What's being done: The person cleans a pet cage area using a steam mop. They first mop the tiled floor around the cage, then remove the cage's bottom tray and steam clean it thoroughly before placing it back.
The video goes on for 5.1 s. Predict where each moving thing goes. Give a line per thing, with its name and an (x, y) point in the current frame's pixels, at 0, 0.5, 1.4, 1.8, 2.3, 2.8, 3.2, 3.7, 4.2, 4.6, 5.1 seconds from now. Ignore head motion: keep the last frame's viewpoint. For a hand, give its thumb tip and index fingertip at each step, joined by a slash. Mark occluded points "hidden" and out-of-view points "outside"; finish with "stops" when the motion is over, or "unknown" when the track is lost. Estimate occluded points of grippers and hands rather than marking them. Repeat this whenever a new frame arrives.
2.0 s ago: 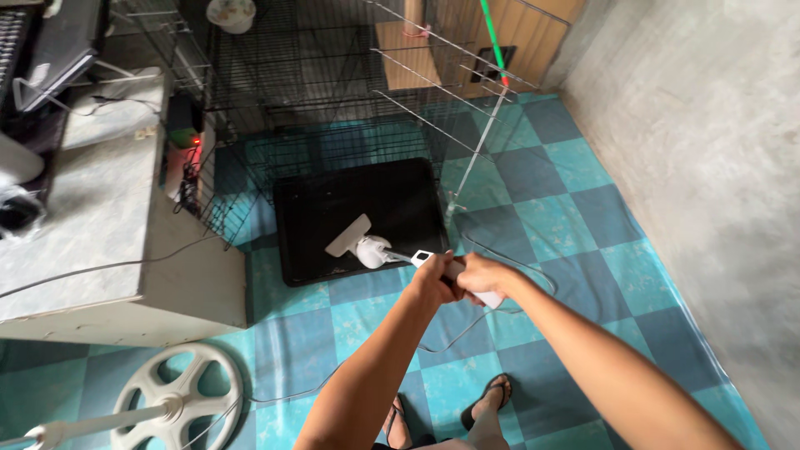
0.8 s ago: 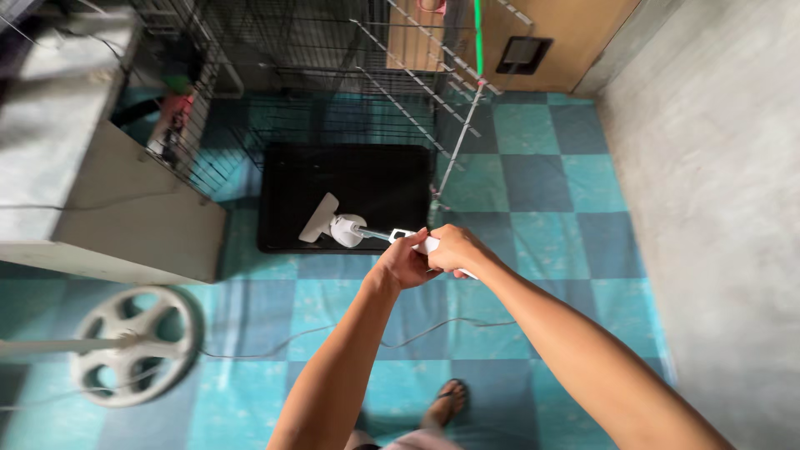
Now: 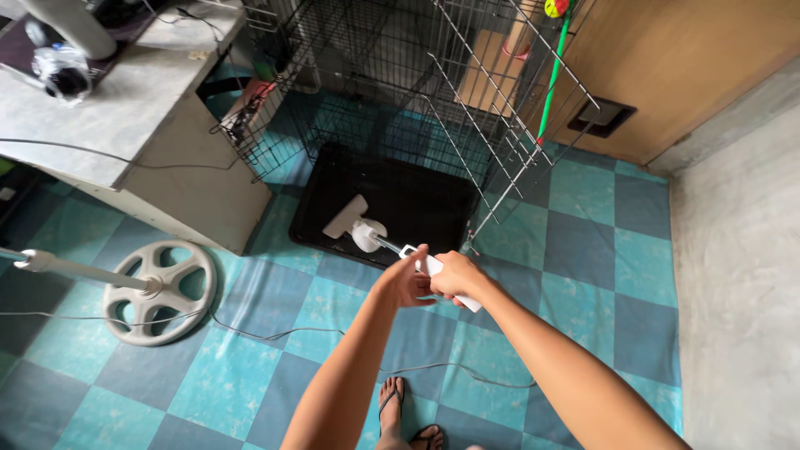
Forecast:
white stick vacuum cleaner: (374, 238) (378, 231) (390, 231) (395, 239) (401, 242) (405, 246) (404, 245) (404, 251) (398, 255) (395, 254) (390, 256)
black plastic tray: (385, 206) (385, 206) (385, 206) (385, 206) (367, 209) (366, 212) (360, 211) (356, 220) (347, 236) (344, 234) (366, 239)
left hand: (424, 247)/(436, 276) (412, 248)/(410, 261) (424, 274)/(433, 273) (382, 263)/(387, 266) (385, 266)/(390, 265) (385, 269)/(383, 265) (379, 271)/(378, 269) (368, 282)/(367, 284) (352, 301)/(354, 300) (353, 304)/(353, 303) (398, 277)/(415, 293)
right hand: (442, 289)/(433, 275) (487, 300)/(475, 270) (413, 252)/(422, 252) (424, 264)/(436, 264) (429, 259)/(440, 262) (432, 263)/(444, 267) (432, 263)/(443, 265) (432, 266)/(444, 270) (429, 271)/(443, 273) (427, 271)/(440, 272) (433, 277)/(432, 273)

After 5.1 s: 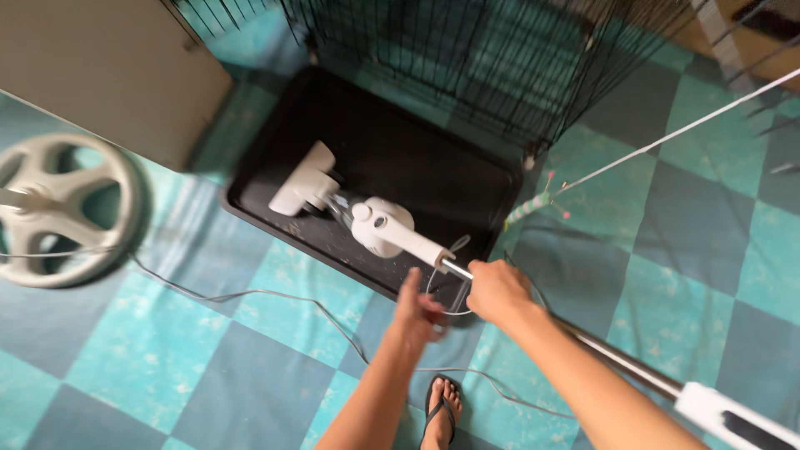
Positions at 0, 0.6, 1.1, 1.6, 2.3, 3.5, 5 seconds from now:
white stick vacuum cleaner: (409, 240) (372, 230) (387, 262) (626, 362) (707, 431) (621, 326) (382, 230)
left hand: (413, 270)/(434, 295) (424, 249)/(425, 253) (450, 264)/(452, 265) (618, 302)/(610, 296) outside/(771, 343) (683, 226)/(658, 222) (477, 224)/(472, 223)
right hand: (480, 289)/(478, 281) (534, 338)/(545, 315) (715, 437)/(620, 355) outside outside outside (583, 321)/(556, 304)

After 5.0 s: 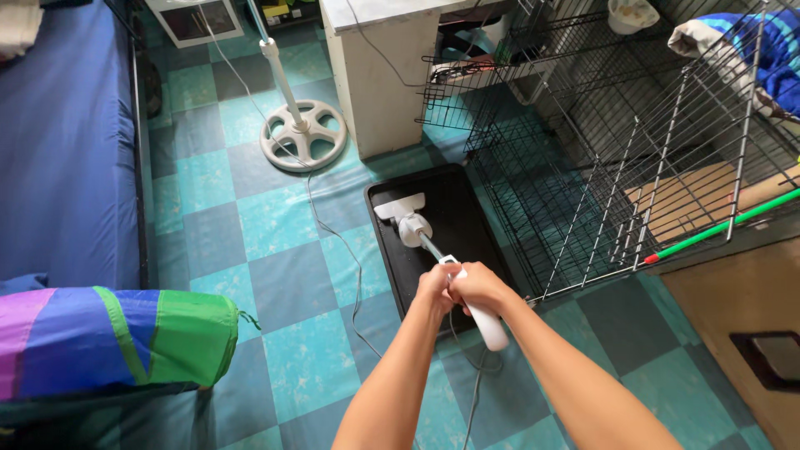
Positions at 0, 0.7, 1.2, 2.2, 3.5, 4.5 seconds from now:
white stick vacuum cleaner: (419, 231) (425, 238) (413, 233) (435, 272) (469, 320) (432, 260)
left hand: (455, 263)/(456, 267) (471, 268)/(472, 271) (458, 266)/(458, 269) (503, 273)/(500, 281) (535, 317)/(533, 320) (477, 283)/(474, 284)
right hand: (453, 293)/(451, 287) (465, 296)/(463, 292) (454, 294)/(449, 281) (503, 309)/(508, 315) (549, 360)/(557, 358) (478, 336)/(476, 315)

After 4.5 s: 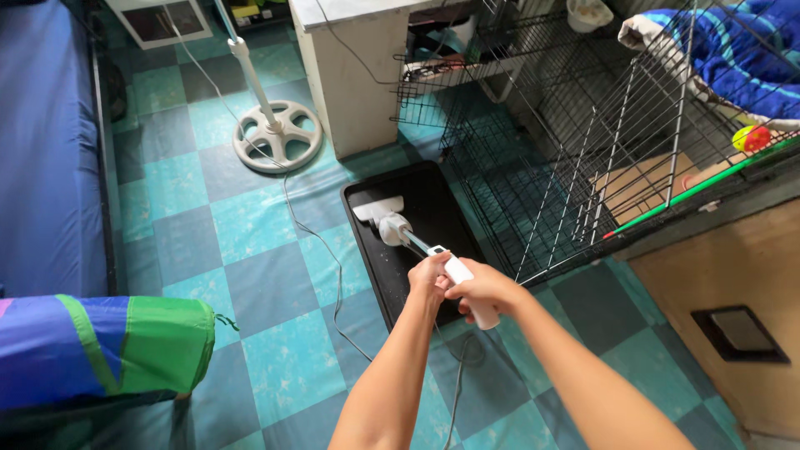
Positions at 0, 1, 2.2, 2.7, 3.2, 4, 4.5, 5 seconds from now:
white stick vacuum cleaner: (400, 233) (388, 208) (398, 208) (421, 195) (428, 199) (453, 286) (469, 358) (440, 334)
left hand: (445, 253)/(442, 255) (416, 230)/(418, 234) (430, 228)/(430, 231) (431, 226)/(429, 233) (406, 229)/(409, 231) (416, 298)/(417, 297) (437, 350)/(441, 347) (410, 348)/(413, 345)
right hand: (446, 296)/(443, 278) (414, 258)/(423, 231) (428, 251)/(429, 236) (450, 245)/(449, 229) (454, 252)/(454, 239) (500, 358)/(493, 335) (551, 411)/(527, 378) (516, 390)/(495, 356)

